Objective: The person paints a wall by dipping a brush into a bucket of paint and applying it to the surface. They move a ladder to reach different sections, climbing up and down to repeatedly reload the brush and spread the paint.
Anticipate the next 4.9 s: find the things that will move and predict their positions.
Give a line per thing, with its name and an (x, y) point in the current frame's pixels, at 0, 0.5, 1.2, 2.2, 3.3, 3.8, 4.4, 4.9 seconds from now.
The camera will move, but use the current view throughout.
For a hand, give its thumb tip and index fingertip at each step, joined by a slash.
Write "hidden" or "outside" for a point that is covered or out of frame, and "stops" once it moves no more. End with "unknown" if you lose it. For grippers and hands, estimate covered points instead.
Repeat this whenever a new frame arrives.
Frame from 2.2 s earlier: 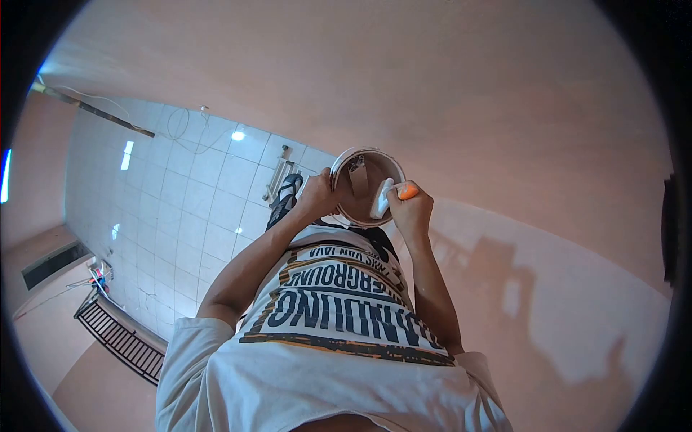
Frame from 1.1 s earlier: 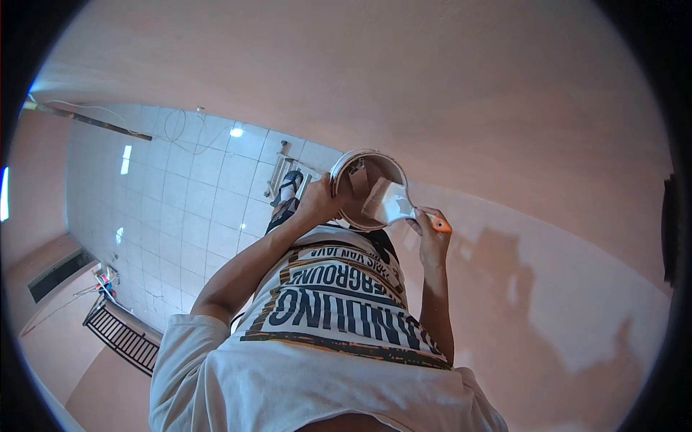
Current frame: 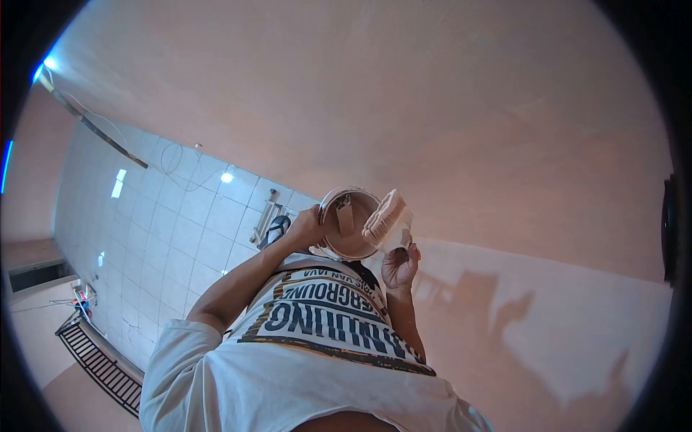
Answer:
paintbrush with orange handle: (394, 229) (380, 133) (310, 110) hidden hidden hidden hidden outside
right hand: (414, 245)/(413, 241) (397, 149)/(398, 129) (328, 126)/(317, 112) unknown

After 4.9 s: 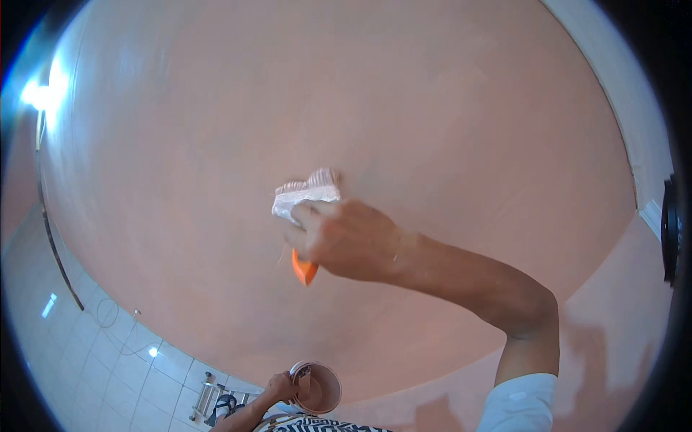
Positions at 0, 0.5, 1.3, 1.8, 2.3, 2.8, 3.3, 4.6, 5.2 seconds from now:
paintbrush with orange handle: (306, 219) (367, 13) (279, 136) (350, 53) outside (483, 92) (452, 111) (525, 40) (497, 22)
right hand: (321, 236)/(314, 233) (382, 37)/(379, 38) (287, 129)/(285, 134) unknown

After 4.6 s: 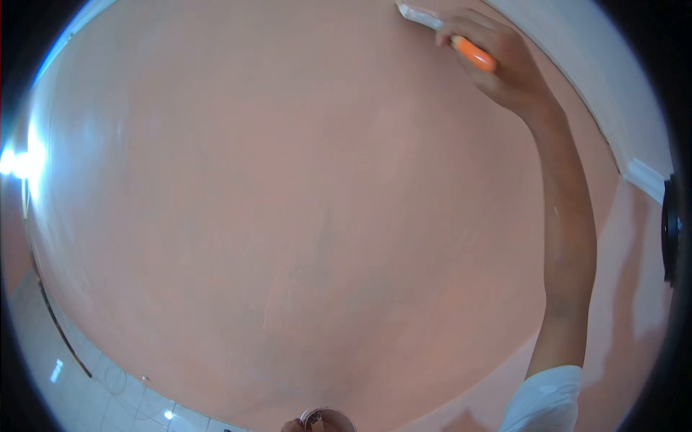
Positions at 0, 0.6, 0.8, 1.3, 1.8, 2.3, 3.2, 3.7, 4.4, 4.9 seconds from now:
paintbrush with orange handle: (446, 32) (406, 24) (367, 39) (354, 14) (320, 16) (325, 6) outside hidden hidden (193, 366)
right hand: (460, 35)/(452, 30) (415, 39)/(399, 32) (393, 48)/(374, 43) (377, 20)/(357, 15) (343, 19)/(318, 12) (361, 17)/(336, 11) outside outside (194, 44)/(193, 42) (199, 368)/(199, 365)

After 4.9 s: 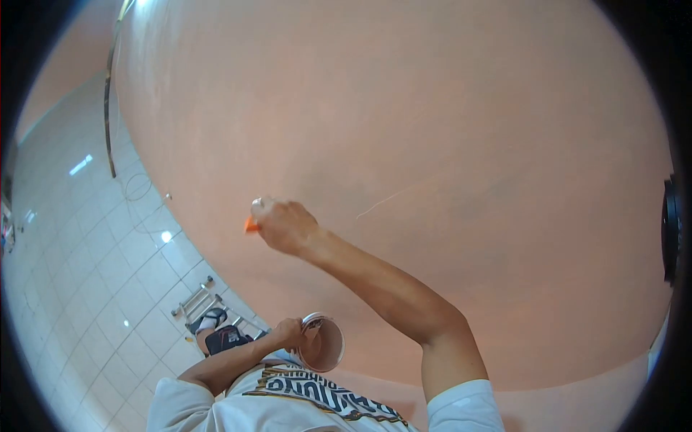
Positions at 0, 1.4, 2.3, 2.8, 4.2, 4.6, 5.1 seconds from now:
paintbrush with orange handle: (256, 214) (517, 161) (536, 238) (341, 278) (299, 244) (423, 208) (276, 239)
right hand: (262, 219)/(263, 215) (497, 178)/(495, 166) (520, 246)/(521, 232) (339, 291)/(337, 284) (294, 258)/(296, 248) (399, 218)/(391, 204) (275, 251)/(276, 247)

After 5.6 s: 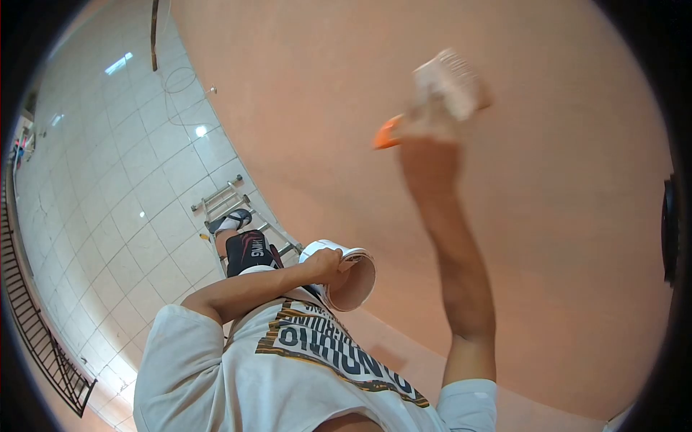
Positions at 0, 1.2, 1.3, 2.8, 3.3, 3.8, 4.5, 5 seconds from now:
white paint bucket: (344, 276) (342, 274) (341, 276) (355, 257) (359, 253) (358, 259) (356, 266) (355, 275)
paintbrush with orange handle: (430, 103) (466, 76) (523, 71) hidden hidden hidden hidden hidden
right hand: (416, 118)/(420, 105) (453, 102)/(450, 91) (493, 84)/(490, 66) unknown

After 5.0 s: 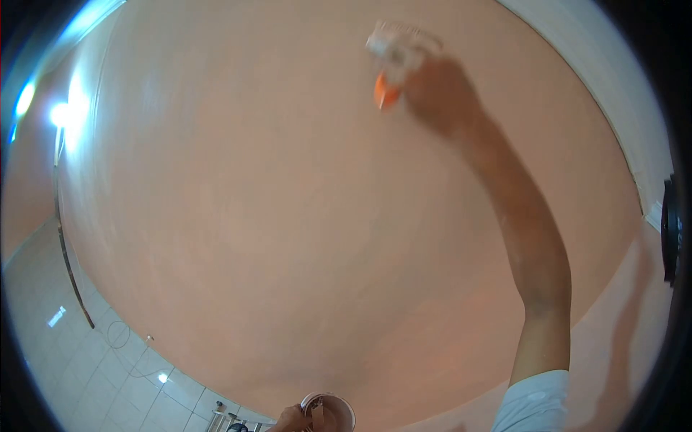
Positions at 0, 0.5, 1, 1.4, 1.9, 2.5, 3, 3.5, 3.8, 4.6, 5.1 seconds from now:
paintbrush with orange handle: (394, 63) (450, 101) (407, 292) (355, 333) (428, 222) (457, 200) (387, 313) (361, 360) (459, 290) (447, 290) (408, 388)
right hand: (393, 92)/(386, 91) (451, 127)/(440, 110) (409, 318)/(410, 310) (360, 349)/(354, 340) (419, 235)/(419, 227) (445, 201)/(441, 192) (391, 334)/(387, 320) (363, 374)/(359, 365) (449, 303)/(448, 289) (441, 303)/(440, 292) (404, 396)/(408, 390)

